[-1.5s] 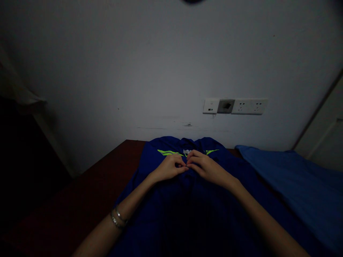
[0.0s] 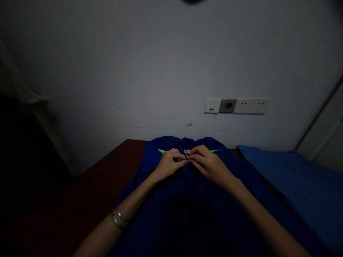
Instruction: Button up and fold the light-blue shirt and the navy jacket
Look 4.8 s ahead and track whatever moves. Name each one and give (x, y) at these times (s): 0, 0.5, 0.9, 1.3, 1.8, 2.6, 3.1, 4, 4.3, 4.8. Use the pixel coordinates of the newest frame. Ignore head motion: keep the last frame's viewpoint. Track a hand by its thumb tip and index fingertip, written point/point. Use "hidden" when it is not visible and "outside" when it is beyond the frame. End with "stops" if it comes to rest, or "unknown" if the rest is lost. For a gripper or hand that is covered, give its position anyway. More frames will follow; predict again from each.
right hand: (192, 162)/(187, 161) (193, 158)/(188, 160) (191, 156)/(188, 158) (190, 156)/(188, 155) (192, 162)/(188, 161) (190, 156)/(189, 157) (193, 161)/(189, 158) (191, 156)/(189, 156) (192, 157)/(188, 155) (190, 158)/(188, 151)

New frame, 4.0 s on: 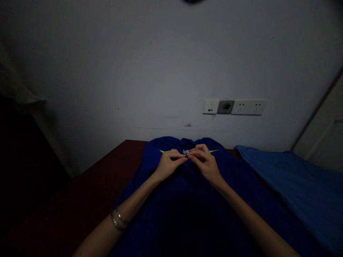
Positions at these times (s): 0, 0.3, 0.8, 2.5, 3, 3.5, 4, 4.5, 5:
navy jacket with reflective stripes: (189, 200) (189, 200) (189, 200) (191, 204) (195, 209) (199, 206) (198, 206) (200, 211) (199, 213)
left hand: (188, 159)/(188, 160) (185, 157)/(186, 157) (185, 158)/(187, 158) (64, 165)/(70, 168) (165, 143)/(168, 149) (192, 151)/(193, 160) (186, 149)/(187, 157) (205, 154)/(204, 157) (229, 181)/(222, 176)
right hand: (190, 156)/(188, 156) (190, 157)/(187, 156) (189, 159)/(187, 152) (194, 159)/(192, 161) (262, 187)/(255, 184) (294, 222)/(284, 213) (291, 195)/(273, 178) (261, 145)/(247, 132) (232, 145)/(225, 134)

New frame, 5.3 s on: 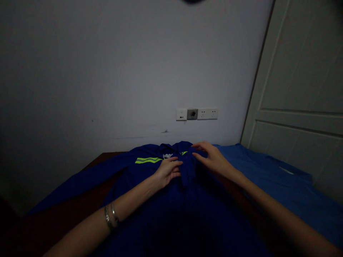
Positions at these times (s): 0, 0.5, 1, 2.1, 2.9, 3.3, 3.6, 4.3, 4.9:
left hand: (183, 163)/(179, 157) (182, 160)/(180, 158) (195, 173)/(188, 151) (184, 171)/(185, 173) (178, 167)/(179, 171) (173, 165)/(176, 168) (170, 162)/(170, 163) (177, 167)/(177, 169) (177, 170)/(179, 170)
right hand: (195, 155)/(192, 147) (197, 170)/(192, 165) (194, 162)/(190, 163) (189, 173)/(185, 170) (188, 175)/(188, 176) (197, 168)/(196, 165) (198, 170)/(194, 170) (183, 171)/(191, 172) (184, 171)/(191, 173)

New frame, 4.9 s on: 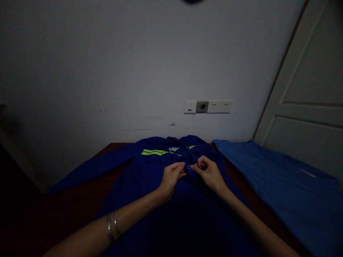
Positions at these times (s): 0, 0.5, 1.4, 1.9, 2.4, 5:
navy jacket with reflective stripes: (180, 198) (179, 198) (180, 202) (180, 201) (181, 199) (178, 217)
left hand: (185, 163)/(186, 164) (187, 168)/(184, 162) (183, 168)/(185, 166) (181, 167)/(182, 170) (185, 177)/(185, 171) (79, 231)/(72, 239)
right hand: (191, 165)/(199, 167) (191, 166)/(194, 167) (194, 174)/(187, 164) (198, 174)/(189, 160) (189, 177)/(182, 164) (277, 236)/(279, 242)

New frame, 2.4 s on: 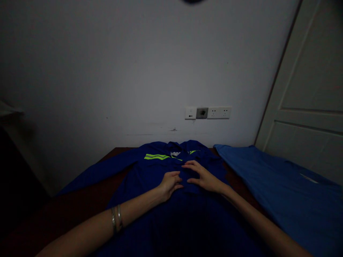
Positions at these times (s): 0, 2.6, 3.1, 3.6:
navy jacket with reflective stripes: (181, 202) (178, 219) (181, 212) (181, 211)
left hand: (185, 181)/(185, 175) (89, 229)/(83, 235) unknown
right hand: (188, 182)/(182, 168) (272, 240)/(276, 246) outside/(285, 253) (279, 244)/(270, 235)

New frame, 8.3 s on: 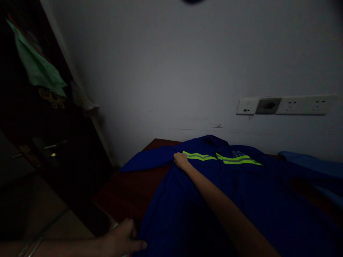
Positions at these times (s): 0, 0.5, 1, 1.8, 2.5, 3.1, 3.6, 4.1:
navy jacket with reflective stripes: (215, 196) (213, 195) (214, 197) (216, 202) (219, 208) (231, 212) (230, 201) (226, 193)
left hand: (142, 246)/(130, 250) (131, 256)/outside (144, 246)/outside (142, 240)/(131, 237) (166, 195)/(159, 199) (277, 176)/(267, 176) (297, 179)/(286, 176) (289, 169)/(288, 173)
right hand: (176, 159)/(175, 158) (177, 149)/(176, 149) (174, 162)/(172, 159) (203, 168)/(202, 162) (253, 181)/(245, 174) outside outside unknown

